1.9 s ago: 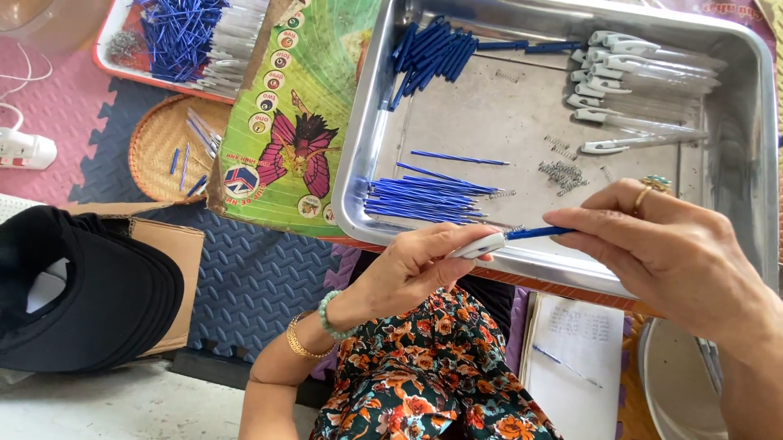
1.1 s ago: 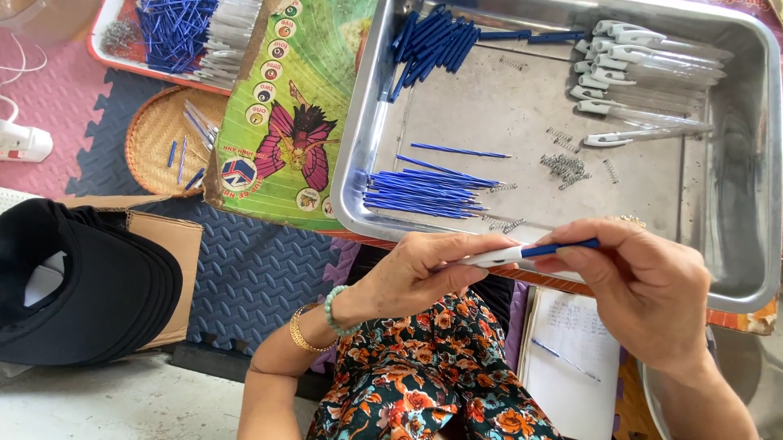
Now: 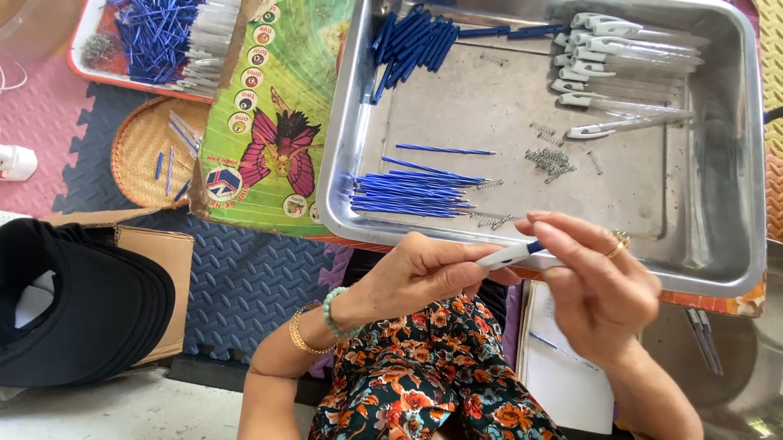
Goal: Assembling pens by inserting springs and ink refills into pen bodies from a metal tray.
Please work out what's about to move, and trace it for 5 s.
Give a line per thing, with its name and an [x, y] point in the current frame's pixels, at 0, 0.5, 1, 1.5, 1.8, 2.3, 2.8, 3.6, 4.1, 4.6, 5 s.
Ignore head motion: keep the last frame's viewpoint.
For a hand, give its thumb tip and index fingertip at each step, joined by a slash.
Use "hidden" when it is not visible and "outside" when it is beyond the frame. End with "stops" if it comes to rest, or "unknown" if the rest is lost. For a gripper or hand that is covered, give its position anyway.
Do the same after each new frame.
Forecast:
clear pen barrel with white clip: [487, 263] [499, 266] [495, 269] [501, 280] [505, 279] [503, 272] [492, 276] [484, 273] [486, 276] stops
dark blue pen plunger: [536, 246] [546, 250] [544, 259] [550, 268] [554, 270] [554, 260] [582, 260] [557, 253] [558, 261] [557, 266] [546, 268]
left hand: [478, 279]/[508, 252] [483, 272]/[510, 278] [479, 280]/[510, 269] [483, 286]/[518, 276] [488, 284]/[521, 276] [486, 277]/[515, 270] [476, 282]/[508, 271] [469, 280]/[499, 268] stops
right hand: [546, 262]/[538, 236] [552, 257]/[553, 242] [549, 266]/[548, 253] [555, 273]/[550, 263] [554, 271]/[561, 261] [561, 283]/[568, 240] [643, 262]/[635, 245] [590, 242]/[588, 230] [580, 255]/[586, 246] [574, 263]/[584, 255] [536, 275]/[554, 264]

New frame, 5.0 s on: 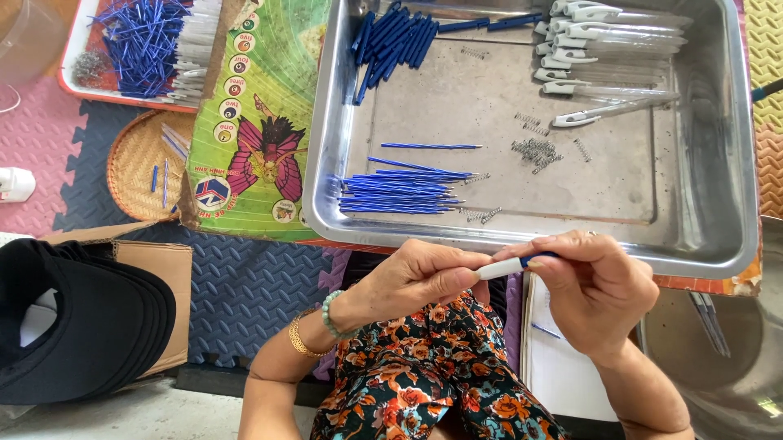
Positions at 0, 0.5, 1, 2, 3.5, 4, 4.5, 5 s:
clear pen barrel with white clip: [482, 273] [483, 267] [489, 268] [472, 273] [473, 270] [477, 263] [483, 261] [490, 255]
dark blue pen plunger: [538, 258] [523, 255] [538, 257] [551, 255] [545, 261] [541, 253] [536, 246] [532, 238]
left hand: [468, 284]/[494, 265] [467, 267]/[499, 248] [474, 273]/[500, 271] [476, 292]/[511, 251] [469, 291]/[509, 251] [477, 274]/[502, 245] [480, 279]/[507, 241] [476, 262]/[499, 257]
right hand: [528, 265]/[546, 253] [529, 278]/[523, 240] [548, 264]/[540, 244] [599, 248]/[606, 242] [542, 269]/[575, 253] [513, 275]/[513, 248] [535, 269]/[521, 238] [551, 252]/[554, 226]

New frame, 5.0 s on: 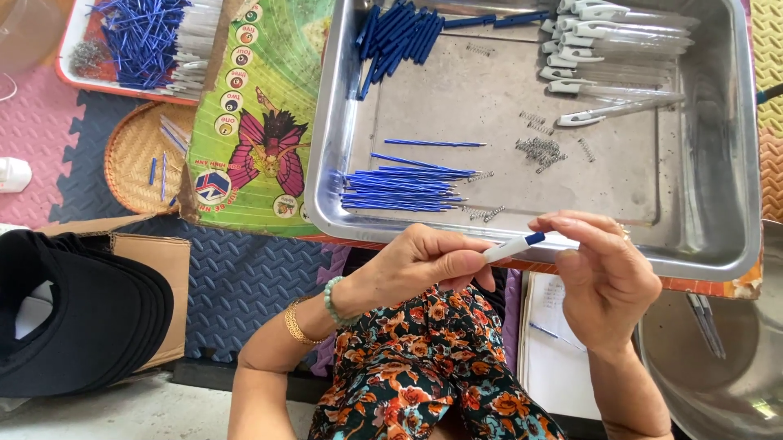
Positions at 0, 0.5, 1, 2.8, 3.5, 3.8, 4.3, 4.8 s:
clear pen barrel with white clip: [492, 254] [495, 263] [503, 273] hidden hidden hidden hidden hidden
dark blue pen plunger: [535, 238] [539, 254] hidden hidden hidden hidden hidden hidden
thin blue ink refill: [434, 143] [434, 143] [434, 143] [435, 145] [468, 168] [487, 209] [482, 221] [492, 234]
small metal spring: hidden hidden hidden hidden hidden [556, 228] [544, 238] [514, 269]
left hand: [478, 262]/[501, 257] [480, 269]/[508, 258] [487, 271]/[516, 260] [424, 149]/[424, 144] [451, 161]/[465, 157] [448, 201]/[475, 195] [450, 217]/[477, 207] [494, 277]/[480, 161]
right hand: [553, 252]/[557, 226] [545, 264]/[548, 249] [546, 286]/[532, 248] [729, 173]/[729, 149] [592, 185]/[590, 178] [569, 239]/[565, 219] [567, 250]/[563, 232] [515, 283]/[515, 264]

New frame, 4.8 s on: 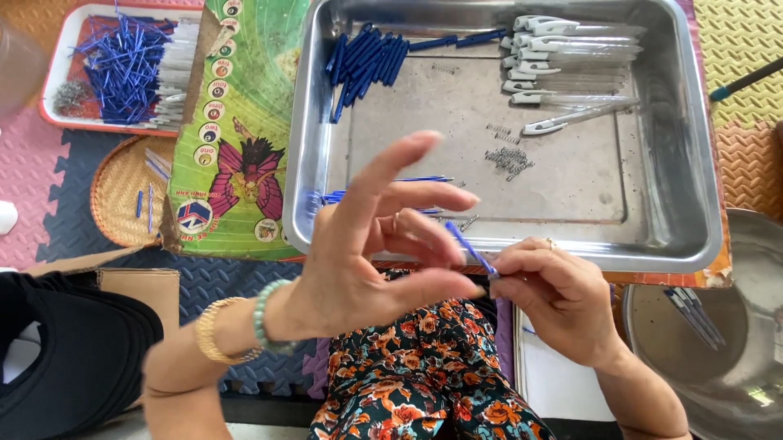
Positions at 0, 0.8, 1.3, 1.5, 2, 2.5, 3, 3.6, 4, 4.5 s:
thin blue ink refill: [466, 244] [387, 184] [386, 174] [366, 170] [419, 168] hidden hidden hidden hidden hidden
small metal spring: [493, 276] [441, 221] [452, 216] [442, 213] hidden hidden hidden hidden hidden hidden
clear pen barrel with white clip: [580, 116] [576, 134] [519, 242] [517, 242] [455, 237] [363, 192] [376, 240] [403, 242] [425, 243] [436, 252]
dark blue pen plunger: [482, 38] [482, 38] [482, 38] [482, 38] [482, 38] [482, 38] [463, 76] [482, 232] [527, 209] [534, 190]
left hand: [470, 287]/[446, 178] [416, 203]/[423, 172] [422, 198]/[428, 154] [410, 197]/[414, 151] [447, 206]/[441, 194] [387, 195]/[366, 124] [386, 228]/[403, 188] [437, 254]/[447, 198] [445, 254]/[461, 209] [448, 261]/[472, 222]
right hand: [495, 289]/[493, 271] [585, 139]/[586, 130] [523, 252]/[534, 228] [514, 252]/[525, 229] [461, 255]/[472, 230] [489, 74]/[475, 62] [470, 78]/[468, 65] [499, 249]/[488, 225] [518, 236]/[516, 205] [546, 196]/[537, 174]

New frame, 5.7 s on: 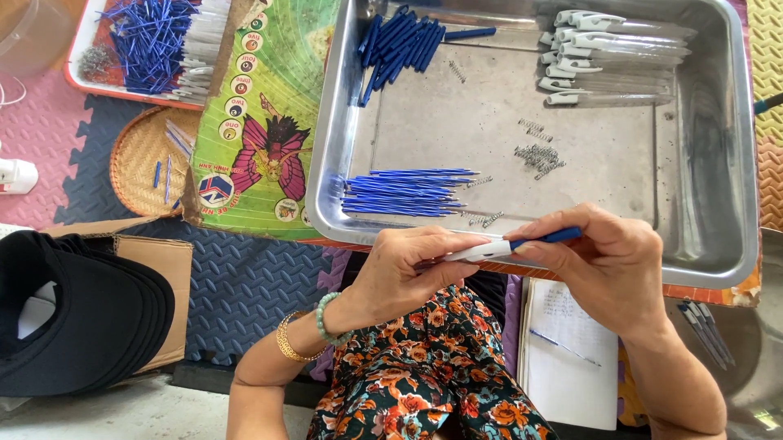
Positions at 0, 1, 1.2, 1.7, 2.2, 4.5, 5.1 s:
clear pen barrel with white clip: [460, 255] [476, 254] [481, 257] [487, 262] [488, 261] hidden hidden
dark blue pen plunger: [546, 240] [529, 239] [532, 247] [545, 254] [549, 251] hidden hidden
left hand: [470, 275]/[486, 241] [481, 278]/[494, 240] [486, 279]/[501, 243] [490, 284]/[506, 250] [492, 284]/[505, 248] [431, 123]/[447, 104] [433, 165]/[433, 160]
right hand: [525, 252]/[529, 235] [537, 265]/[535, 238] [541, 266]/[537, 249] [544, 263]/[550, 250] [549, 262]/[546, 241] [714, 153]/[705, 137] [529, 115]/[533, 113]

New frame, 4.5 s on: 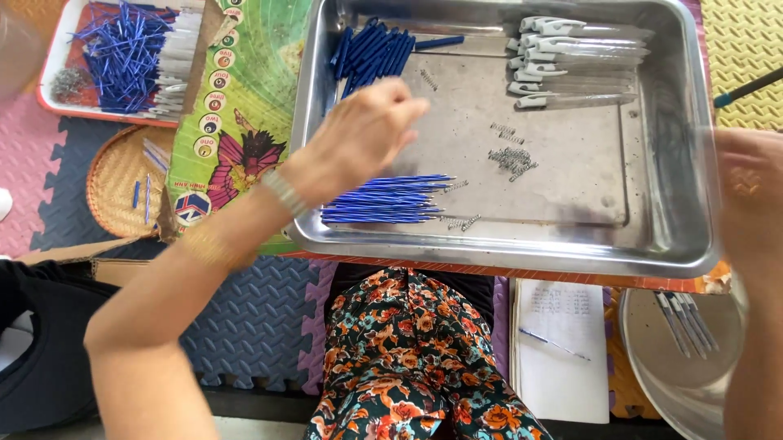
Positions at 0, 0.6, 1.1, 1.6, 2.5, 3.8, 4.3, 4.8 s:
thin blue ink refill: hidden hidden [435, 189] [441, 226] [407, 225] [380, 213] [405, 218] hidden
small metal spring: hidden hidden [526, 203] [491, 240] [467, 245] [434, 252] hidden hidden
clear pen barrel with white clip: [575, 100] [575, 100] [575, 100] [575, 100] [575, 100] [494, 286] [440, 275] [387, 246]
left hand: [405, 126]/[419, 107] [411, 167]/[411, 163] [428, 177]/[437, 180] [441, 227]/[448, 220] [438, 244]/[449, 219] [414, 237]/[426, 207] [429, 257]/[435, 210] [403, 249]/[400, 203]
right hand: [674, 143]/[664, 129] [502, 115]/[506, 112] [534, 204]/[533, 192] [497, 249]/[495, 231] [561, 141]/[564, 113] [487, 295]/[494, 273] [437, 300]/[449, 275] [415, 174]/[421, 138]

